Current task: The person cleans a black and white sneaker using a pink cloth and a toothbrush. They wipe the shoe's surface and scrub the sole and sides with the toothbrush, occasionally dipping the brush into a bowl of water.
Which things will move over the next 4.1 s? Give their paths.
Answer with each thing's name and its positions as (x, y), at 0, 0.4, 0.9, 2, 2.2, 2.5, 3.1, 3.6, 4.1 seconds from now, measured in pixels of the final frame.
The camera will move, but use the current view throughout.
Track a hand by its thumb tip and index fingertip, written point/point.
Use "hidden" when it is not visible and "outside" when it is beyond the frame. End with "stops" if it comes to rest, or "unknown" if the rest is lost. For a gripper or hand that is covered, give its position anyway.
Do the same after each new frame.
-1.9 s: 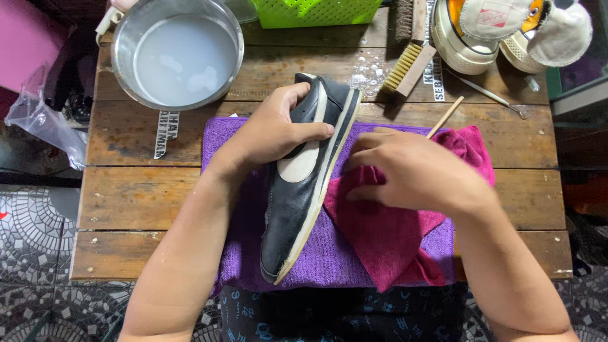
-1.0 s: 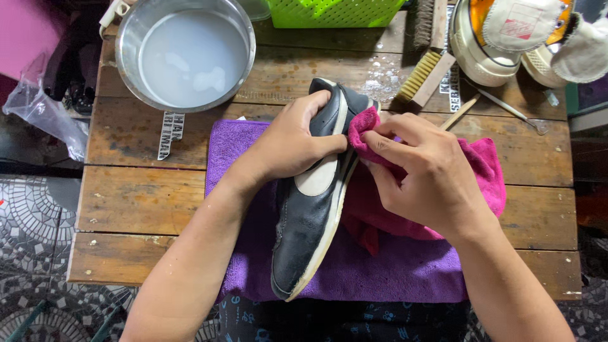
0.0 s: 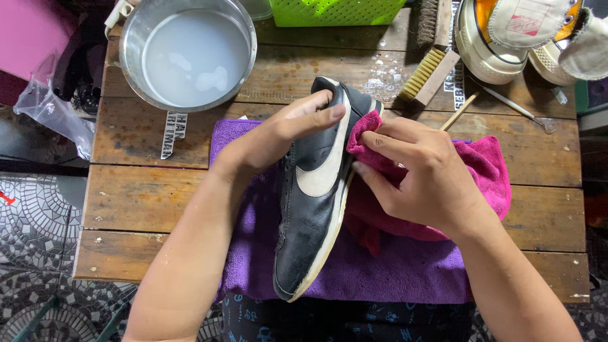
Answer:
pink cloth: (423, 195) (423, 193) (422, 193) (425, 189) (412, 198) (412, 196) (422, 182) (413, 200) (407, 212)
wooden toothbrush: (455, 116) (455, 116) (455, 116) (455, 116) (455, 116) (455, 116) (455, 116) (455, 116) (434, 158)
left hand: (340, 110)/(335, 91) (321, 88)/(301, 122) (350, 129)/(355, 75) (337, 130)/(366, 97) (337, 130)/(366, 95) (339, 130)/(365, 98) (335, 128)/(364, 96) (337, 131)/(367, 102) (349, 143)/(364, 95)
right hand: (356, 159)/(358, 145) (360, 152)/(359, 144) (359, 149)/(358, 142) (345, 195)/(340, 192) (390, 164)/(379, 164) (363, 164)/(367, 153) (351, 165)/(348, 170) (394, 269)/(371, 246) (442, 161)/(426, 154)

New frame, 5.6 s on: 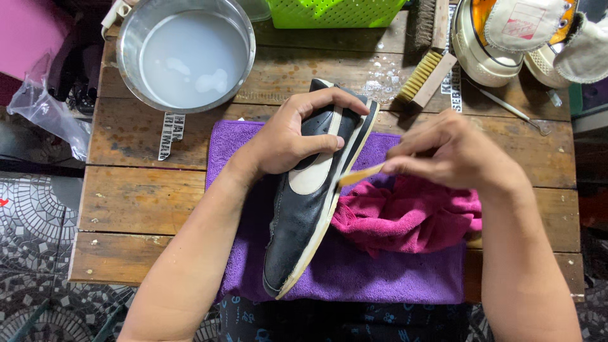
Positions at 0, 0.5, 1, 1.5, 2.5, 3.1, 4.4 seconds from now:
wooden toothbrush: (375, 170) (371, 167) (369, 170) (369, 170) (233, 53) (234, 60) (250, 81)
left hand: (343, 146)/(364, 114) (337, 146)/(363, 113) (335, 148)/(365, 116) (336, 148)/(365, 118) (342, 167)/(358, 99) (348, 158)/(358, 126) (346, 152)/(359, 110)
right hand: (386, 174)/(383, 165) (381, 167)/(379, 166) (380, 170)/(418, 179) (383, 171)/(383, 173) (270, 52)/(261, 62) (294, 75)/(271, 67) (307, 93)/(285, 91)

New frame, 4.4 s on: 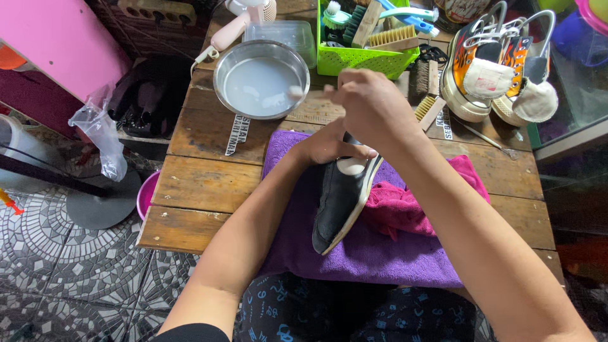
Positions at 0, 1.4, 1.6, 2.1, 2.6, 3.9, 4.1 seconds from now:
black and white sneaker: (346, 190) (348, 169) (349, 168) (350, 166) (349, 166) (361, 153) (361, 153)
wooden toothbrush: (318, 94) (386, 182) (385, 175) (385, 173) (388, 178) (408, 192) (407, 193)
left hand: (371, 156)/(380, 129) (367, 148)/(385, 108) (367, 147)/(386, 107) (367, 143)/(393, 110) (367, 145)/(391, 112) (380, 120)/(379, 125) (389, 136)/(380, 129)
right hand: (351, 107)/(335, 106) (386, 175)/(396, 169) (389, 168)/(402, 164) (387, 168)/(399, 163) (384, 180)/(402, 166) (402, 162)/(424, 175) (407, 158)/(431, 176)

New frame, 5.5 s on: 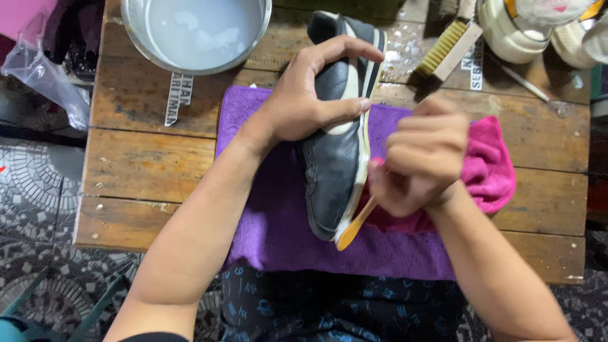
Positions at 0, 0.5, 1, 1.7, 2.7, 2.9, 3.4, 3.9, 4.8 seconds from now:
black and white sneaker: (339, 133) (340, 133) (338, 133) (339, 132) (340, 132) (341, 135) (339, 133) (337, 135) (327, 117)
wooden toothbrush: (367, 211) (369, 207) (363, 213) (373, 191) (390, 169) (393, 164) (388, 146) (387, 142) (420, 127)
left hand: (370, 107)/(381, 63) (367, 107)/(382, 64) (365, 110)/(381, 66) (364, 108)/(382, 65) (364, 110)/(382, 67) (365, 113)/(384, 61) (365, 111)/(385, 62) (362, 109)/(382, 58) (348, 84)/(356, 38)
right hand: (376, 157)/(413, 180) (381, 152)/(412, 179) (370, 159)/(405, 180) (399, 128)/(423, 162) (420, 107)/(443, 146) (411, 111)/(437, 142) (407, 96)/(423, 130) (386, 111)/(393, 132) (427, 90)/(438, 99)

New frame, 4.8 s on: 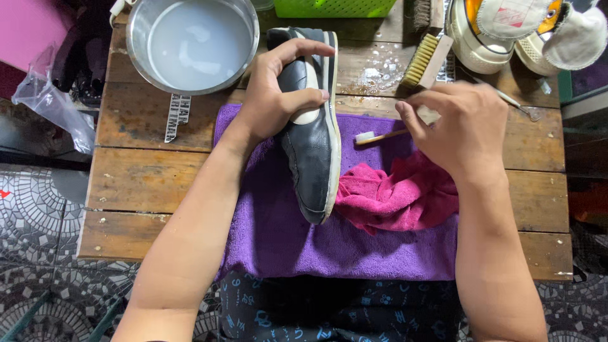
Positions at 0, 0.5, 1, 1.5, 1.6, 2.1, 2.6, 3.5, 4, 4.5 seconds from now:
pink cloth: (399, 195) (405, 179) (402, 170) (397, 169) (393, 177) (401, 171) (401, 179) (404, 169) (404, 169) (389, 168)
right hand: (401, 99)/(412, 107) (374, 208)/(394, 199) (334, 190)/(345, 181) (326, 205)/(326, 207) (316, 228)/(320, 232) (327, 193)/(330, 186) (308, 226)/(314, 225) (333, 138)/(333, 135) (321, 194)/(319, 193) (371, 96)/(368, 93)

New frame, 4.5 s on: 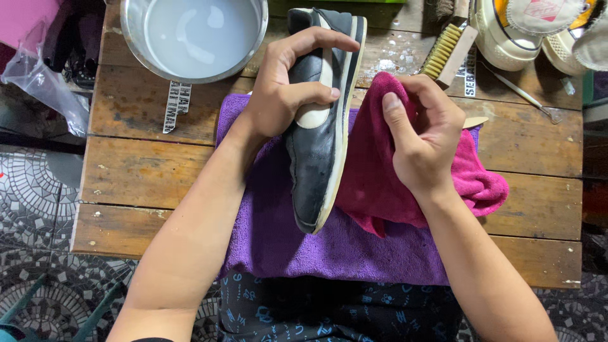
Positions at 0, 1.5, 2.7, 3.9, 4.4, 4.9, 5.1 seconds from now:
black and white sneaker: (319, 122) (327, 134) (329, 138) (349, 154) (356, 140) (407, 69) (409, 138)
pink cloth: (404, 171) (434, 177) (425, 174) (432, 154) (419, 184) (405, 187) (405, 187)
left hand: (335, 97)/(355, 53) (346, 112)/(372, 70) (346, 113)/(373, 75) (358, 80)/(350, 63) (350, 101)/(351, 39) (282, 21)/(332, 19) (319, 37)/(364, 46)
right hand: (390, 92)/(385, 89) (346, 208)/(333, 205) (355, 150)/(348, 153) (460, 113)/(444, 113) (449, 157)/(434, 143) (362, 168)/(441, 113) (367, 166)/(366, 134)

